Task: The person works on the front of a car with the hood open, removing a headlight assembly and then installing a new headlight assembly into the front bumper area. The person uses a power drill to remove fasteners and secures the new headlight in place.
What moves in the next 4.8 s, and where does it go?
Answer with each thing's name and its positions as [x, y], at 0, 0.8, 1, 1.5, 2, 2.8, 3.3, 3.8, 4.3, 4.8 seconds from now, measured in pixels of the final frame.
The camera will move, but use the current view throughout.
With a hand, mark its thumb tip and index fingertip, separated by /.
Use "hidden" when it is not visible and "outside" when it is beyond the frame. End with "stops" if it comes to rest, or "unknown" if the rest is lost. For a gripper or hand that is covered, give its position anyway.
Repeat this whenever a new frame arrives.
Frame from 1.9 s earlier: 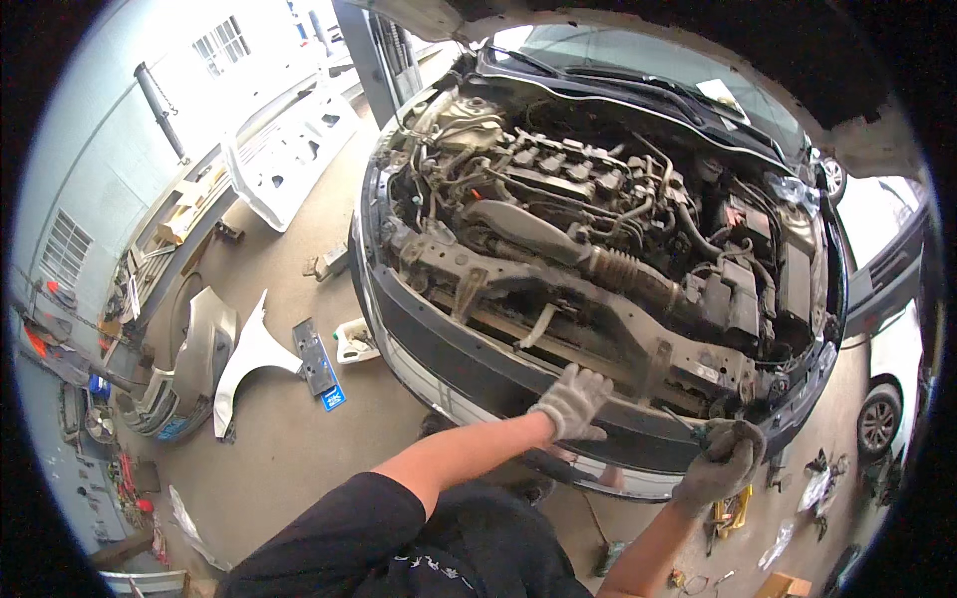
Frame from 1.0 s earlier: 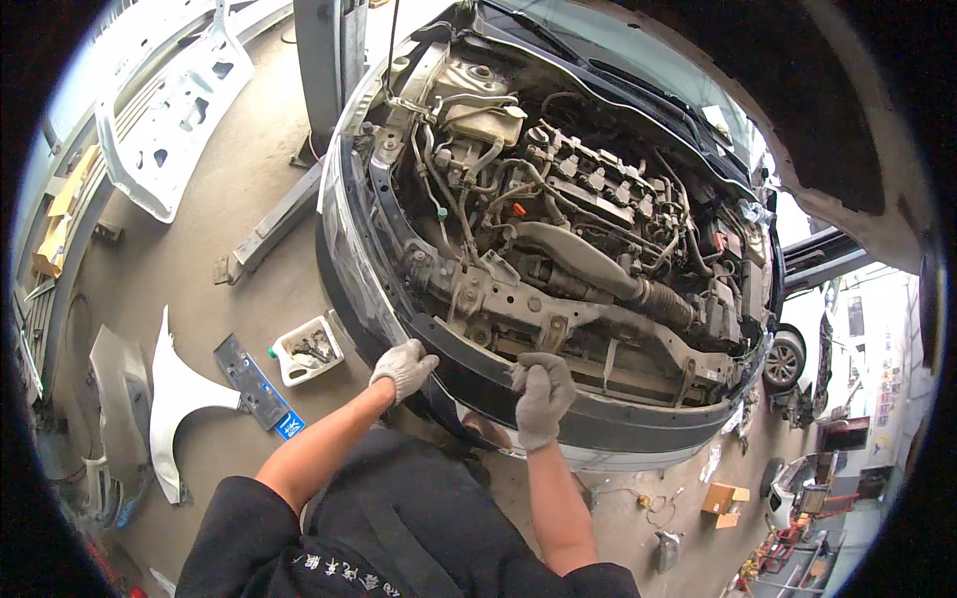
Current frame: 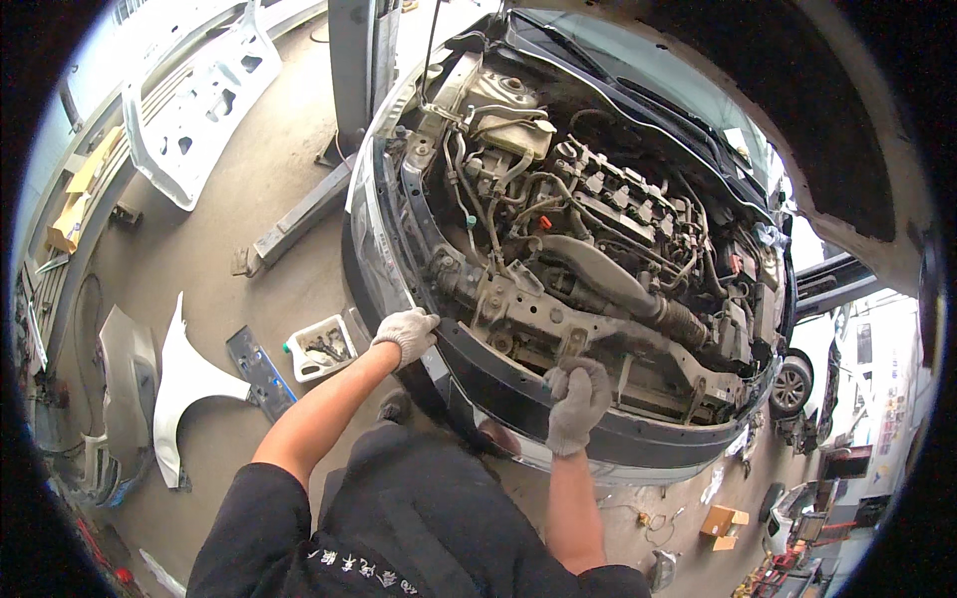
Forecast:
green-handled screwdriver: [549, 381] [454, 327] [450, 320] [441, 305] [457, 335] [489, 338] [476, 336] [514, 390] [533, 472] [543, 523]
left hand: [432, 341]/[433, 325] [443, 338]/[439, 326] [443, 335]/[438, 334] [445, 338]/[440, 326] [444, 340]/[437, 330] [438, 345]/[421, 338] [446, 345]/[427, 343] [445, 346]/[435, 346] [390, 379]/[386, 383] [683, 559]/[694, 552]
right hand: [579, 370]/[566, 367] [464, 313]/[456, 311] [439, 294]/[437, 290] [448, 293]/[440, 291] [476, 330]/[465, 323] [513, 323]/[500, 317] [500, 323]/[486, 316] [550, 374]/[539, 362] [480, 494]/[481, 496] [498, 544]/[504, 537]

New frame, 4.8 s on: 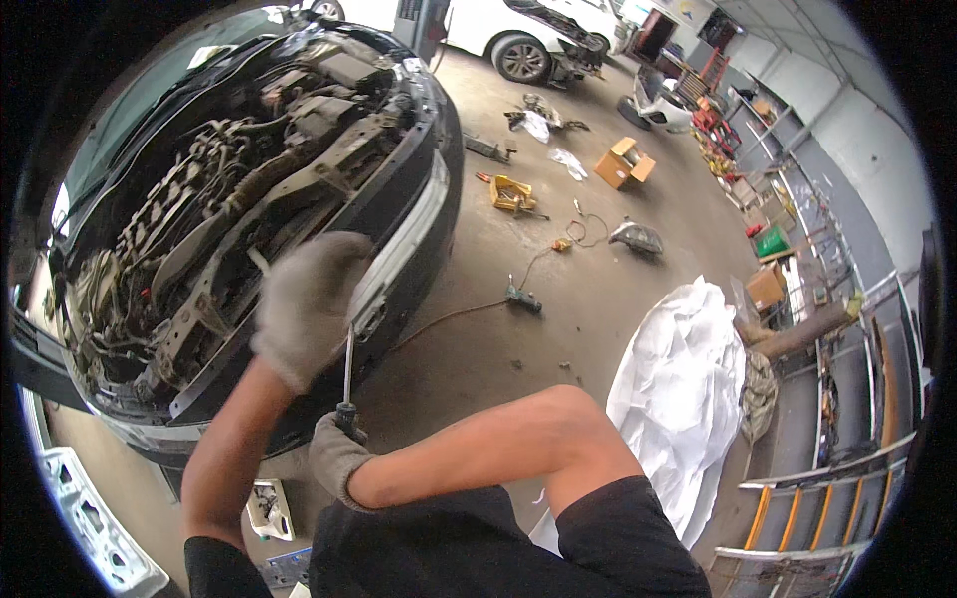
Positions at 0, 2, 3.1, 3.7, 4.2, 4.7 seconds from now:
left hand: [360, 270]/[361, 249] [466, 424]/[451, 438] [504, 520]/[495, 529] [503, 492]/[494, 501] [506, 505]/[499, 513] [491, 528]/[486, 532]
right hand: [346, 461]/[346, 450] [640, 380]/[634, 381] [607, 367]/[610, 367] [552, 332]/[554, 328] [576, 335]/[574, 335] [520, 336]/[520, 335]

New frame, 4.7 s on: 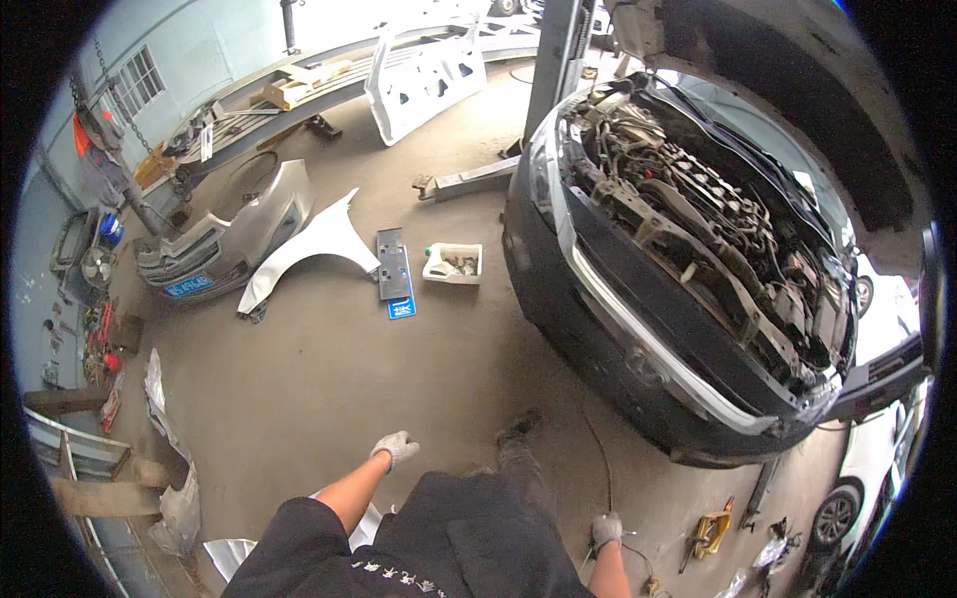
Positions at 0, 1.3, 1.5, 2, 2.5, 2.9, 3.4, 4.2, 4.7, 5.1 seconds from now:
green-handled screwdriver: hidden hidden hidden hidden hidden hidden [393, 467] [338, 464] [392, 514] [455, 568]
left hand: [415, 443]/[406, 439] [331, 277]/[330, 286] [340, 255]/[340, 262] [342, 301]/[337, 311] [362, 266]/[360, 275] [372, 254]/[369, 261] [409, 268]/[405, 271] [516, 355]/[514, 350] [587, 426]/[585, 414] [631, 475]/[627, 465]
right hand: [590, 522]/[590, 523] [522, 274]/[524, 282] [515, 291]/[518, 298] [515, 281]/[517, 290] [517, 328]/[517, 340] [485, 383]/[485, 395] [422, 454]/[418, 458] [358, 470]/[358, 469] [413, 533]/[408, 528] [468, 564]/[462, 562]

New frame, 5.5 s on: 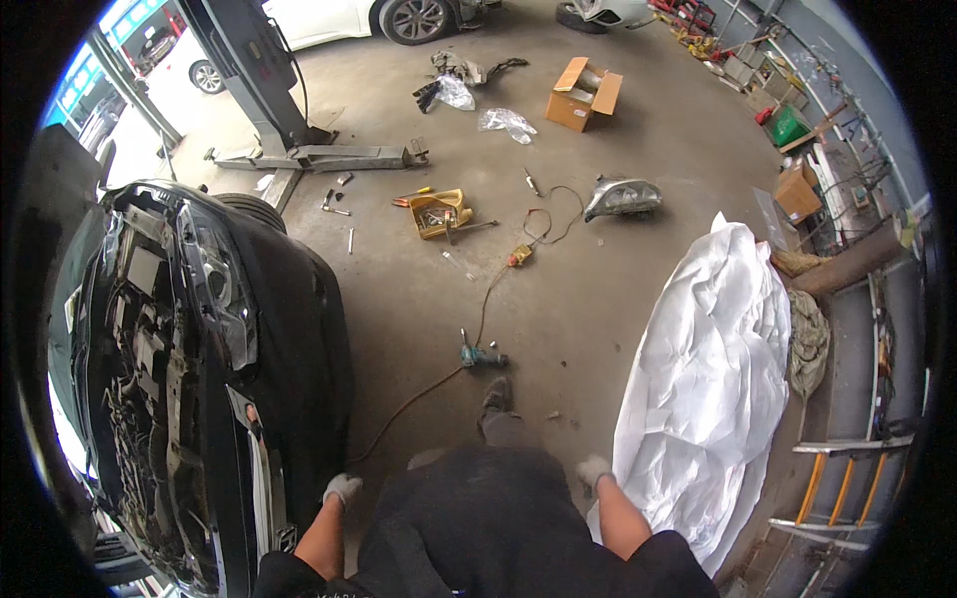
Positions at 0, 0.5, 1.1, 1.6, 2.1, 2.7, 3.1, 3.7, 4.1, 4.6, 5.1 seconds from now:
green-handled screwdriver: [570, 510] [594, 417] hidden hidden hidden hidden hidden [258, 173] [262, 149] hidden hidden
left hand: [360, 481]/[357, 483] [390, 395]/[385, 396] [414, 344]/[407, 348] [373, 344]/[370, 352] [296, 247]/[292, 255] [251, 238]/[258, 242] [250, 238]/[258, 241] [250, 225]/[258, 235] [236, 225]/[243, 236] [169, 226]/[170, 244] [169, 223]/[171, 237]
right hand: [583, 468]/[585, 471] [593, 386]/[592, 384] [594, 412]/[592, 414] [582, 342]/[587, 345] [501, 210]/[515, 221] [418, 158]/[427, 159] [352, 135]/[355, 135] [255, 158]/[260, 164] [260, 139]/[260, 145] [243, 192]/[245, 203] [249, 203]/[251, 213]

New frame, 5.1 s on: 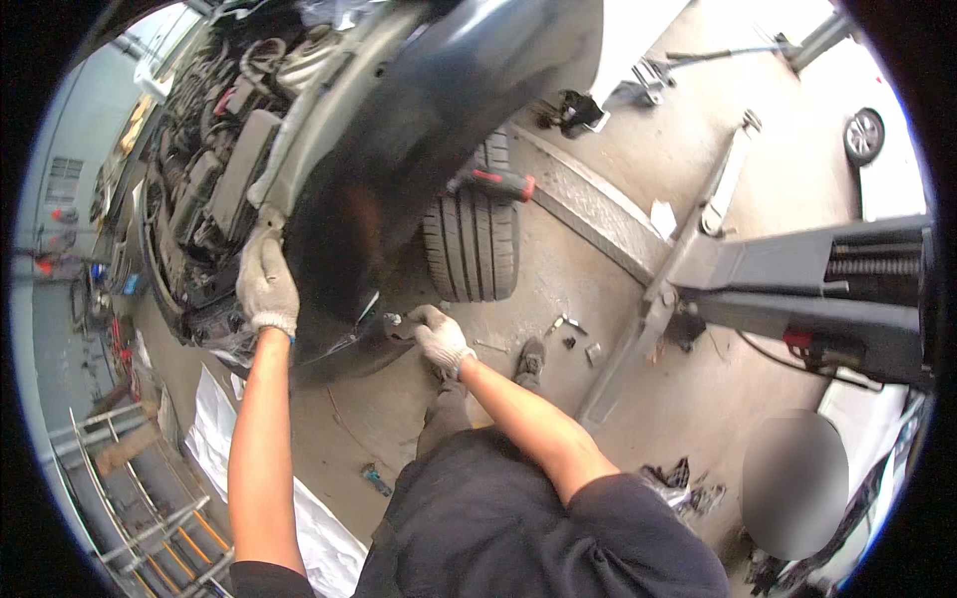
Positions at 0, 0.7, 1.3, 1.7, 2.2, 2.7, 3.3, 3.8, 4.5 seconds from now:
green-handled screwdriver: hidden hidden hidden hidden hidden hidden [419, 329] [483, 436] [473, 393]
clear side marker light: hidden hidden hidden hidden hidden hidden [288, 297] [396, 430] [401, 377]
left hand: [269, 242]/[274, 235] [379, 350]/[345, 332] [458, 535]/[462, 534] [443, 502]/[451, 497] [491, 494]/[500, 490] [448, 487]/[456, 482] [352, 444]/[358, 418] [385, 479]/[356, 459] [483, 417]/[475, 398]
right hand: [417, 327]/[416, 318] [585, 308]/[586, 306] [518, 275]/[523, 269] [376, 4]/outside [383, 12]/[394, 4] outside [304, 211]/[317, 207] [437, 382]/[431, 350] [427, 366]/[430, 364]

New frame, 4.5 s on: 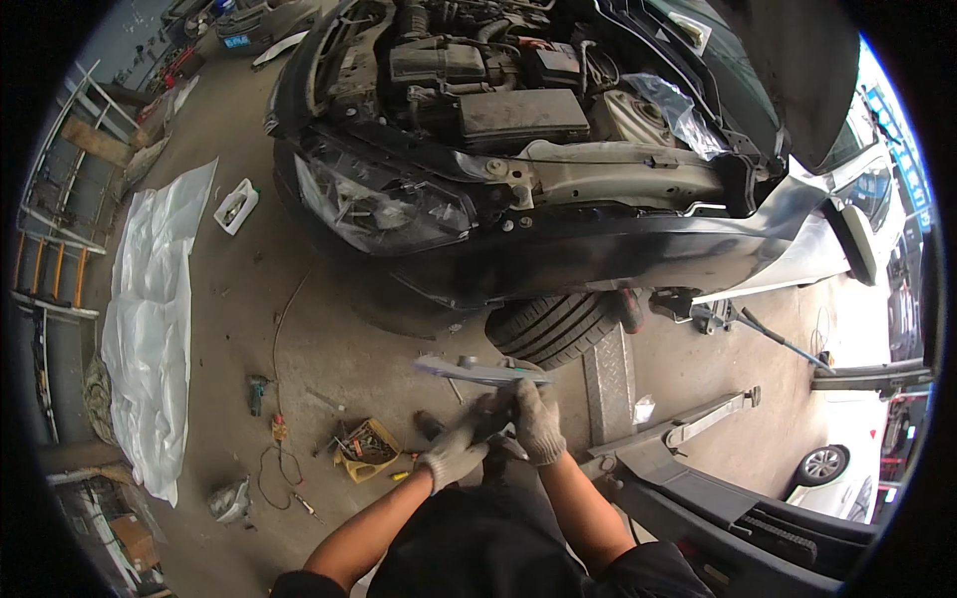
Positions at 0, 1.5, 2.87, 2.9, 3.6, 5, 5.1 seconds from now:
green-handled screwdriver: [493, 423] [477, 344] [498, 348] [498, 350] [501, 350] [477, 341] [478, 341]
clear side marker light: [481, 371] [488, 293] [523, 284] [521, 284] [520, 287] [492, 292] [491, 293]
left hand: [490, 447]/[486, 427] [473, 343]/[467, 337] [495, 344]/[491, 332] [494, 344]/[492, 332] [497, 340]/[492, 331] [472, 332]/[465, 331] [472, 333]/[464, 332]
right hand: [521, 383]/[510, 381] [524, 299]/[525, 286] [553, 284]/[554, 272] [553, 287]/[554, 274] [531, 287]/[552, 279] [523, 303]/[529, 284] [521, 304]/[527, 284]

